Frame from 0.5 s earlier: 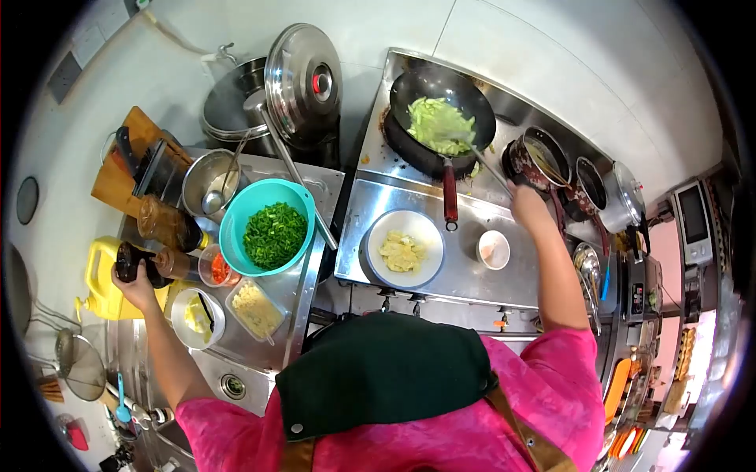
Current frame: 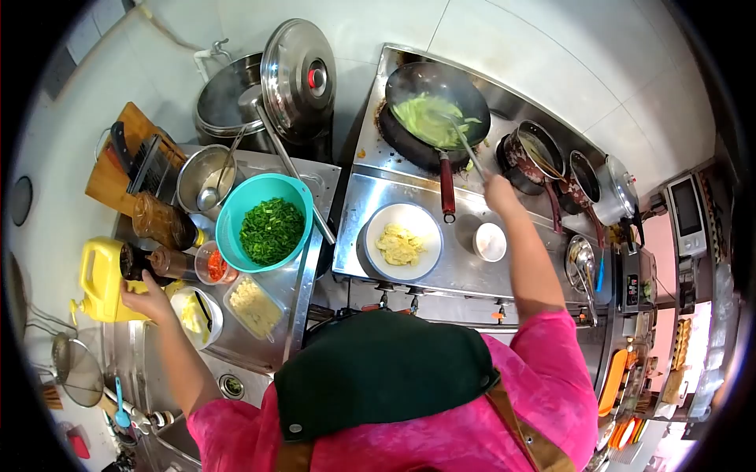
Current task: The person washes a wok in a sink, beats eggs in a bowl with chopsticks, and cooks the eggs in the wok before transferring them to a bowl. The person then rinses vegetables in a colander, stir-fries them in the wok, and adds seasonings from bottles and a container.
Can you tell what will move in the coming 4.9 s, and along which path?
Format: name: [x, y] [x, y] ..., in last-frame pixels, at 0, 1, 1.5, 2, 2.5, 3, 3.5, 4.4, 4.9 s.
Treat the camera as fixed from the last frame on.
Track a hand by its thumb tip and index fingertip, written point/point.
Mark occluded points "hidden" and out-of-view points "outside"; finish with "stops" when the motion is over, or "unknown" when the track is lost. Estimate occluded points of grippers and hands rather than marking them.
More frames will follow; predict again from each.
long metal spatula: [468, 149] [487, 165] [475, 153] [482, 158] [474, 176] [474, 176] [474, 176] [474, 176] [487, 150]
plastic tub of chopped red chili: [216, 264] [214, 267] [200, 291] [303, 277] [396, 241] [414, 234] [441, 200] [380, 177] [208, 282]
small clear spoon: hidden hidden hidden hidden [413, 249] [424, 234] [437, 209] [399, 187] hidden
left hand: [149, 270]/[131, 274] [205, 276]/[209, 277] [194, 311]/[195, 311] [284, 302]/[280, 284] [388, 263]/[359, 253] [406, 255]/[379, 244] [430, 221]/[404, 209] [368, 199]/[354, 192] [208, 298]/[207, 294]
right hand: [489, 189]/[485, 174] [513, 200]/[505, 187] [495, 187]/[490, 174] [498, 192]/[494, 177] [430, 250]/[425, 231] [442, 235]/[435, 232] [456, 211]/[449, 210] [462, 174]/[466, 152] [517, 181]/[508, 171]

